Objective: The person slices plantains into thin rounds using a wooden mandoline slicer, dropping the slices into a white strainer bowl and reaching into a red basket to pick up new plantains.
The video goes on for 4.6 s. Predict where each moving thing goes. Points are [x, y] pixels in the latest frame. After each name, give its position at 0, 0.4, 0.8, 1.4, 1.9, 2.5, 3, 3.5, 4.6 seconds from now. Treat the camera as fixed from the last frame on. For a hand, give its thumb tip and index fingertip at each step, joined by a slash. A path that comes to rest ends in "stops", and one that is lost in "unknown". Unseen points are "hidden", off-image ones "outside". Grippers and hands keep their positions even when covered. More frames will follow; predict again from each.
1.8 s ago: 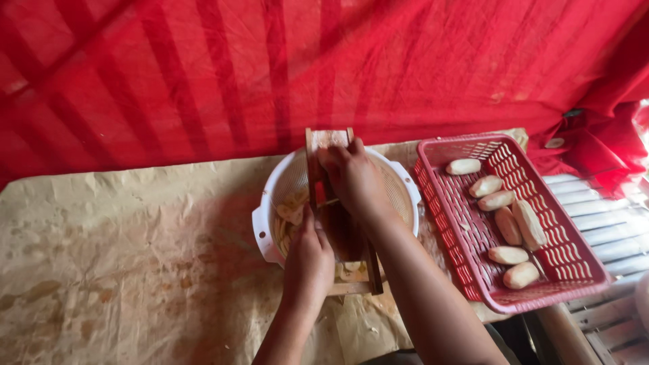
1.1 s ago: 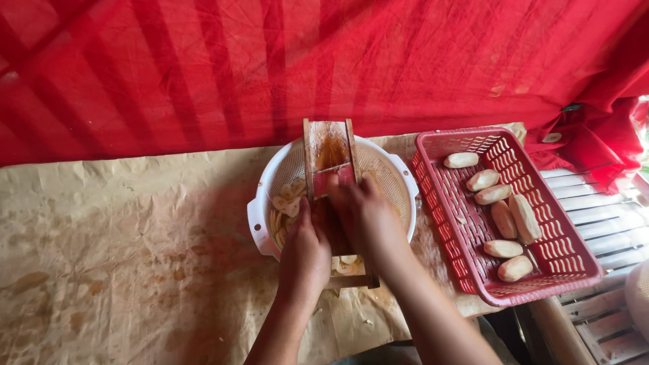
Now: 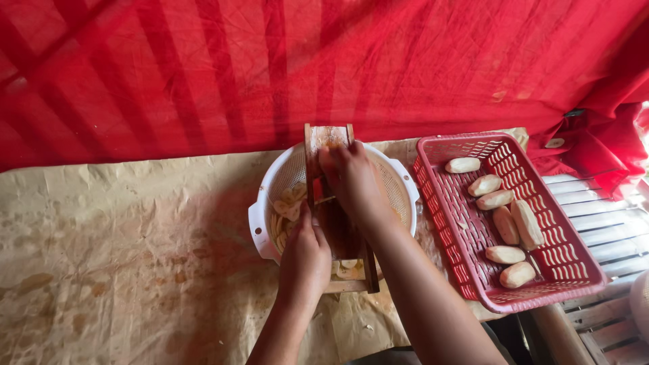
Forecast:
peeled plantain piece: [327, 155] hidden hidden hidden [344, 237] [343, 233] [339, 219] hidden [337, 173]
right hand: [327, 165]/[325, 156] [331, 167]/[330, 158] [342, 250]/[332, 219] [339, 248]/[336, 222] [349, 258]/[341, 227] [349, 252]/[342, 220] [347, 246]/[339, 212] [340, 205]/[339, 176] [337, 181]/[335, 162]

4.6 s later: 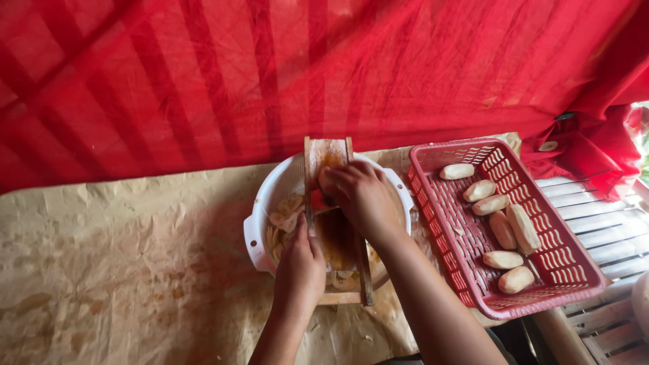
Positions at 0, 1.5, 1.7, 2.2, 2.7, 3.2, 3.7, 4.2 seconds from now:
wooden mandoline slicer: [334, 218] [336, 214] [335, 214] [330, 218] [274, 198] [330, 218] [344, 222] [343, 219]
peeled plantain piece: [328, 180] hidden hidden [332, 163] [285, 132] [333, 162] [342, 179] [342, 165]
left hand: [312, 229]/[303, 207] [313, 233]/[302, 210] [313, 231]/[301, 209] [302, 230]/[297, 208] [238, 202]/[249, 186] [303, 238]/[296, 217] [321, 238]/[311, 213] [320, 233]/[311, 212]
right hand: [327, 188]/[325, 169] [332, 182]/[330, 169] [333, 197]/[326, 183] [338, 160]/[333, 145] [348, 207]/[328, 205] [362, 179]/[355, 159] [343, 187]/[339, 172] [348, 173]/[341, 161]

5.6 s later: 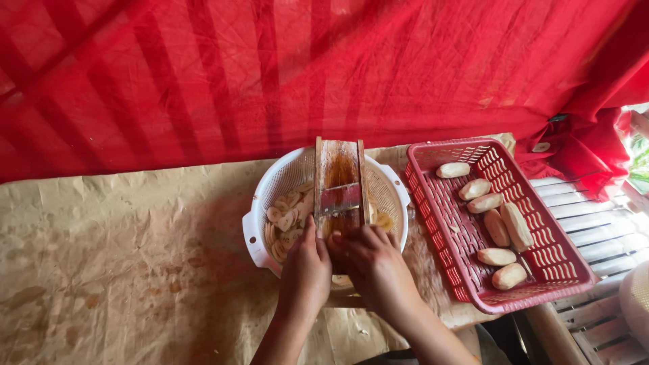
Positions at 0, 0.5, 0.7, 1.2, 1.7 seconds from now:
right hand: [345, 262]/[333, 239] [342, 229]/[333, 216] [347, 246]/[338, 228] [344, 249]/[337, 235] [346, 257]/[338, 242]

